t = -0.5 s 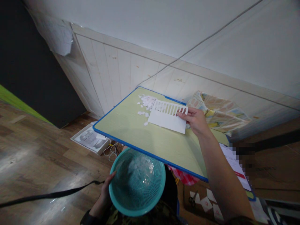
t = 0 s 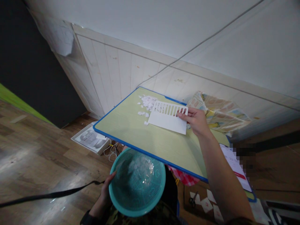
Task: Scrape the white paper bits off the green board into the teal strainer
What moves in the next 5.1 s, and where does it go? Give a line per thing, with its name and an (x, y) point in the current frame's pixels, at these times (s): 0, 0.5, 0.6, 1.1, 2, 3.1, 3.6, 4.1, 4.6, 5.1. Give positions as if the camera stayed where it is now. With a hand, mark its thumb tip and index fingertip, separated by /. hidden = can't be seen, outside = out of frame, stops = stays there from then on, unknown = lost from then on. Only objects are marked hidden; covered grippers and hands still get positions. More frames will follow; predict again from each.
white slotted plastic scraper: (169, 117) (174, 116) (173, 116) (173, 116) (182, 117) (178, 117) (179, 117) (173, 119) (163, 129) (153, 128)
teal plastic strainer: (137, 181) (137, 181) (137, 181) (137, 180) (137, 180) (137, 180) (137, 180) (135, 181) (129, 179) (126, 179)
right hand: (178, 115)/(178, 112) (183, 113)/(183, 110) (182, 114)/(182, 110) (181, 114)/(181, 110) (188, 112)/(189, 107) (185, 112)/(185, 108) (187, 113)/(187, 109) (181, 119)/(183, 115) (171, 139)/(170, 135) (164, 135)/(161, 133)

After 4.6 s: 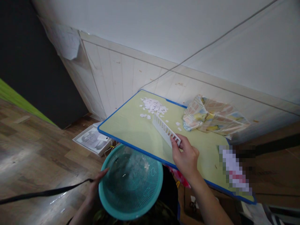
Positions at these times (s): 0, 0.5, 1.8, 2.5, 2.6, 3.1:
white slotted plastic scraper: (165, 131) (155, 130) (159, 155) (183, 132) (183, 133) (187, 134)
teal plastic strainer: (131, 180) (128, 180) (134, 180) (137, 184) (138, 184) (144, 183)
left hand: (111, 170)/(109, 166) (103, 168)/(103, 166) (110, 163)/(111, 164) (118, 166)/(119, 166) (120, 167)/(119, 168) (129, 170)/(128, 172)
right hand: (173, 141)/(172, 137) (166, 137)/(163, 135) (173, 159)/(172, 157) (193, 138)/(194, 136) (194, 139)/(194, 137) (198, 139)/(198, 138)

